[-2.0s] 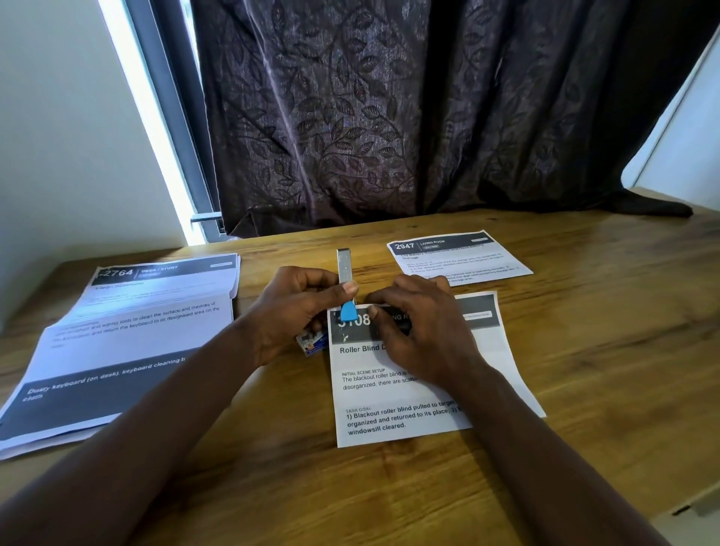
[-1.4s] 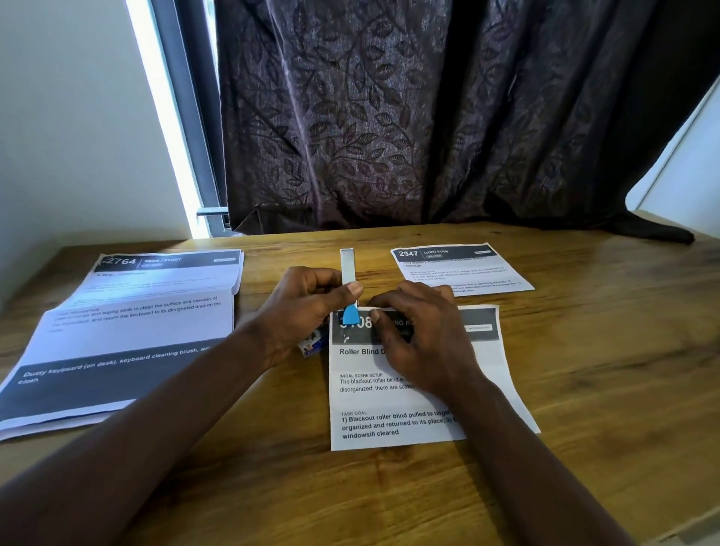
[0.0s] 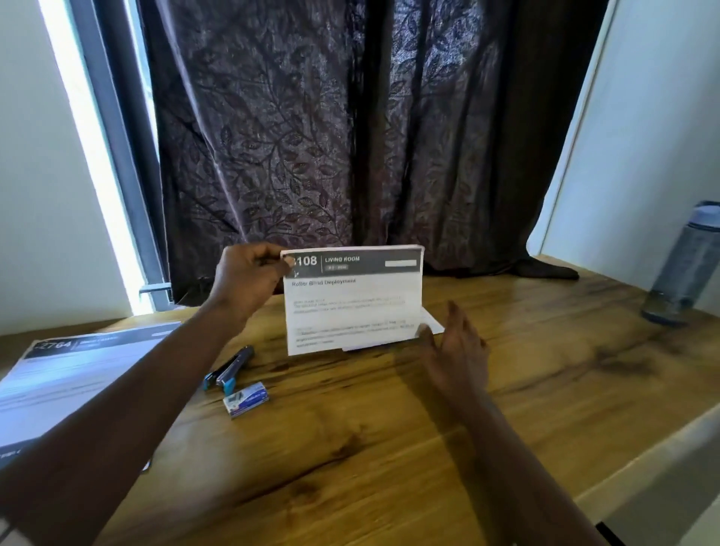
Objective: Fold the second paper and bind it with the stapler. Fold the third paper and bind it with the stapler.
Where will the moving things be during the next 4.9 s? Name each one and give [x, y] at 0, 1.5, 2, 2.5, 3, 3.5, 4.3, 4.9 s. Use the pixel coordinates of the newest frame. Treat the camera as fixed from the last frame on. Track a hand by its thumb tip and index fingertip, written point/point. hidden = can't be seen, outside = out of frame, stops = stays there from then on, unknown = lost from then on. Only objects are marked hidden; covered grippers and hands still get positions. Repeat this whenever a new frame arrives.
printed paper numbered 3108: [353, 297] [381, 319] stops
printed paper numbered 2764: [68, 388] [68, 388] [68, 388] [68, 388] [25, 412] [20, 409] outside [364, 419]
left hand: [291, 263]/[292, 263] [370, 337]/[351, 325] [370, 337]/[352, 319] [213, 366]/[207, 333] [43, 395]/[13, 382] [31, 385]/[0, 371] [21, 350]/[32, 338] [317, 437]/[327, 427]
right hand: [423, 324]/[449, 304] [426, 347]/[450, 318] [422, 349]/[443, 319] [326, 345]/[337, 316] [129, 358]/[169, 350] [129, 356]/[151, 340] [190, 289]/[174, 282] [413, 385]/[413, 371]

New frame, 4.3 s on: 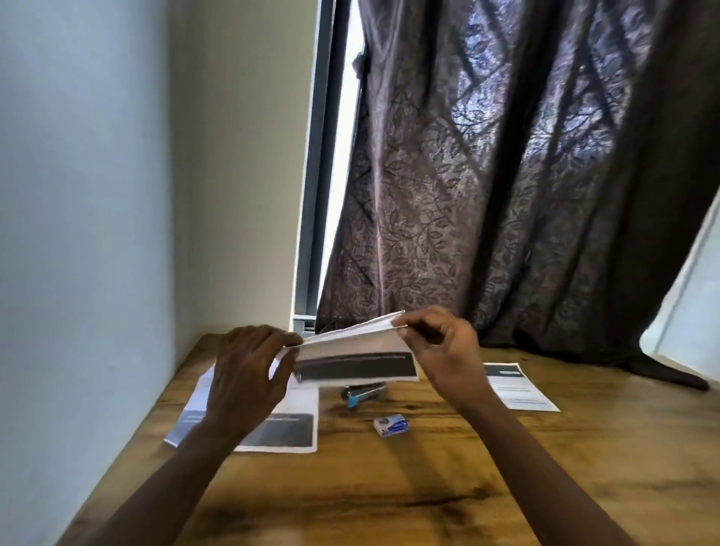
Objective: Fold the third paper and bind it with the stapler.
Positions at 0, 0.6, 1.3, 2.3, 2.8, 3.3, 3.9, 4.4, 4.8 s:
printed paper numbered 2764: [354, 351] [466, 441] [437, 458] [462, 468] [476, 475] [483, 474] [487, 488] stops
left hand: [291, 350]/[295, 343] [465, 470]/[474, 465] [534, 491]/[523, 476] [479, 490]/[477, 458] [477, 491]/[477, 462] [475, 493]/[478, 461] [474, 490]/[477, 460] [398, 403]/[383, 373] [376, 392]/[372, 386]
right hand: [401, 331]/[394, 324] [546, 451]/[544, 437] [521, 457]/[509, 436] [520, 451]/[513, 437] [485, 458]/[482, 428] [529, 450]/[539, 429] [450, 422]/[461, 417] [453, 414]/[458, 411] [452, 418]/[455, 415]

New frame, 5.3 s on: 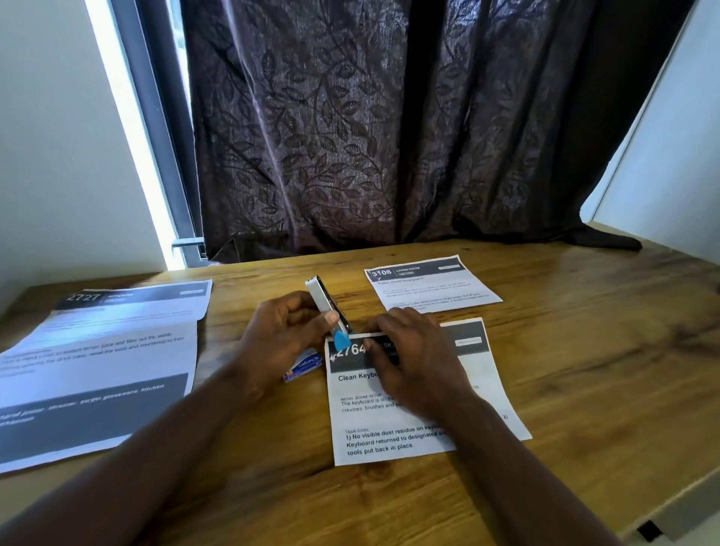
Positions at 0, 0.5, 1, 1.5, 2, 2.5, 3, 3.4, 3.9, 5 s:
printed paper numbered 2764: [419, 391] [417, 392] [413, 396] [411, 398] [415, 395] [423, 388] [383, 287] [448, 254] [431, 280] [435, 288]
blue and silver stapler: [328, 313] [332, 318] [335, 322] [336, 323] [296, 308] [293, 321] [291, 334] stops
left hand: [331, 317]/[334, 310] [334, 321]/[339, 314] [340, 323]/[347, 317] [341, 320]/[346, 319] [304, 306]/[303, 281] [353, 333]/[345, 317] [300, 252]/[312, 247] [382, 221]/[385, 222] [370, 250]/[379, 252] [315, 324]/[312, 298]
right hand: [362, 342]/[366, 333] [358, 344]/[362, 331] [356, 346]/[358, 338] [356, 344]/[358, 337] [361, 339]/[363, 335] [369, 329]/[371, 326] [457, 323]/[484, 308] [449, 326]/[481, 307] [445, 323]/[476, 305] [440, 327]/[458, 295]

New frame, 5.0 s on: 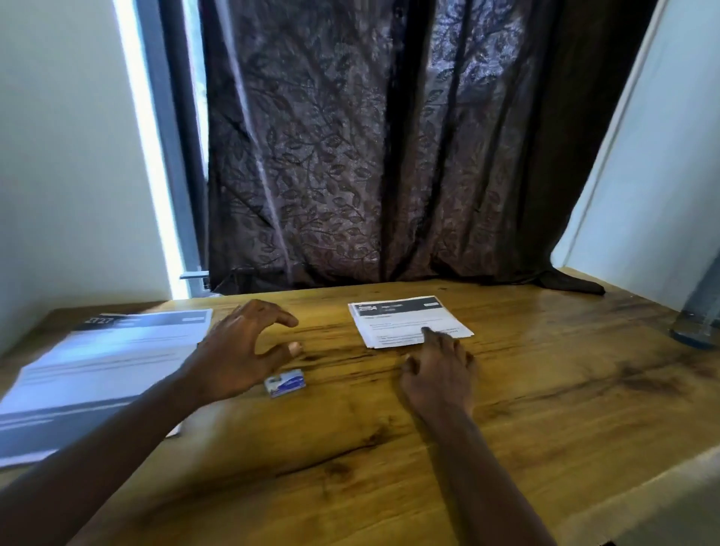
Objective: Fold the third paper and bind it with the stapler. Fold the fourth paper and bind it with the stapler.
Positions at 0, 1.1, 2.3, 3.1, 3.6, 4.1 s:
printed paper numbered 2727: [103, 371] [110, 378] [369, 407] [374, 412] [357, 411] [347, 406]
left hand: [297, 347]/[296, 325] [125, 350]/[96, 316] [349, 441]/[366, 425] [385, 439]/[367, 416] [322, 449]/[334, 422] [319, 446]/[337, 419]
right hand: [407, 355]/[426, 328] [181, 335]/[177, 318] [398, 389]/[397, 370] [395, 388]/[391, 372] [392, 390]/[391, 376] [380, 386]/[388, 359]

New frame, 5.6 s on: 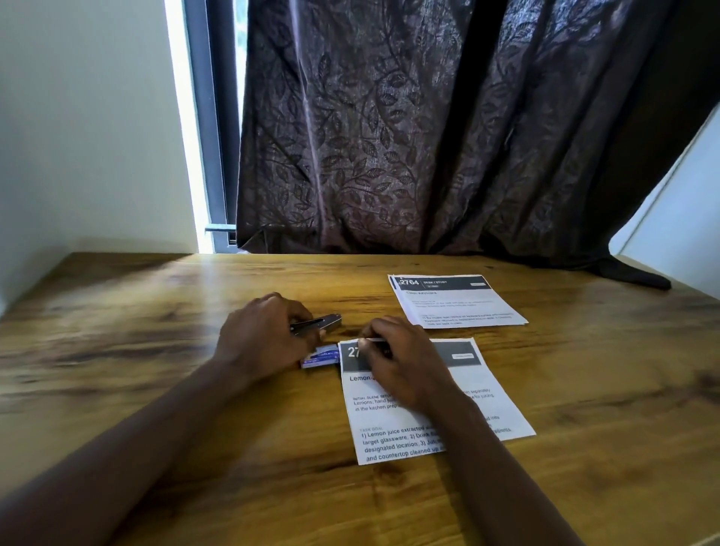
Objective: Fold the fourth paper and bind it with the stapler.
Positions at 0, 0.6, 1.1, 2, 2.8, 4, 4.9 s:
printed paper numbered 2727: [428, 399] [412, 394] [415, 392] [409, 394] [421, 380] [454, 297] [454, 300]
blue and silver stapler: [309, 326] [320, 294] [329, 311] [322, 299] hidden hidden [302, 331]
left hand: [324, 327]/[312, 310] [321, 291]/[326, 301] [333, 308]/[331, 313] [326, 293]/[328, 307] [358, 310]/[356, 316] [400, 267]/[400, 261] [302, 334]/[284, 308]
right hand: [360, 341]/[360, 347] [344, 332]/[345, 324] [342, 338]/[349, 328] [352, 330]/[348, 324] [372, 312]/[366, 306] [490, 381]/[503, 362] [354, 363]/[359, 326]

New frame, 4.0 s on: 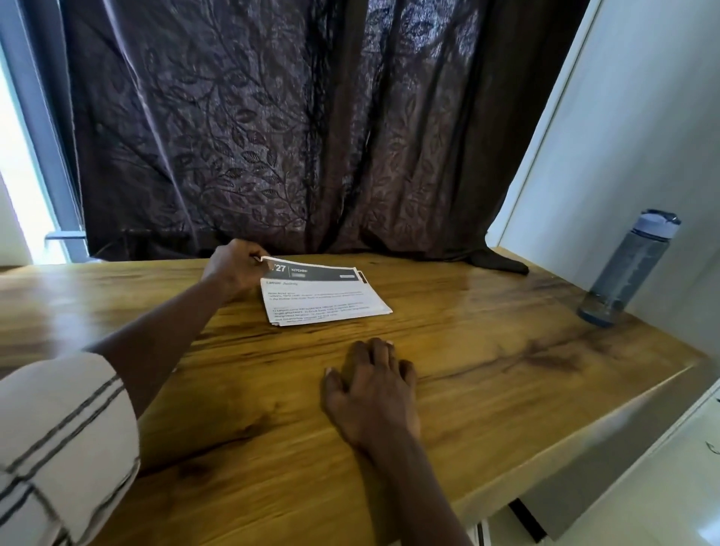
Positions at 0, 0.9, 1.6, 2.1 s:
blue and silver stapler: hidden [128, 338] [215, 358] [355, 358]
small blue and white staple box: [136, 367] [136, 367] [340, 346] [390, 343]
left hand: [267, 267]/[269, 261] [121, 341]/[111, 316] [215, 350]/[217, 346] [377, 360]/[354, 338]
right hand: [330, 368]/[354, 349] [174, 365]/[192, 327] [334, 355]/[347, 350] [383, 347]/[390, 325]

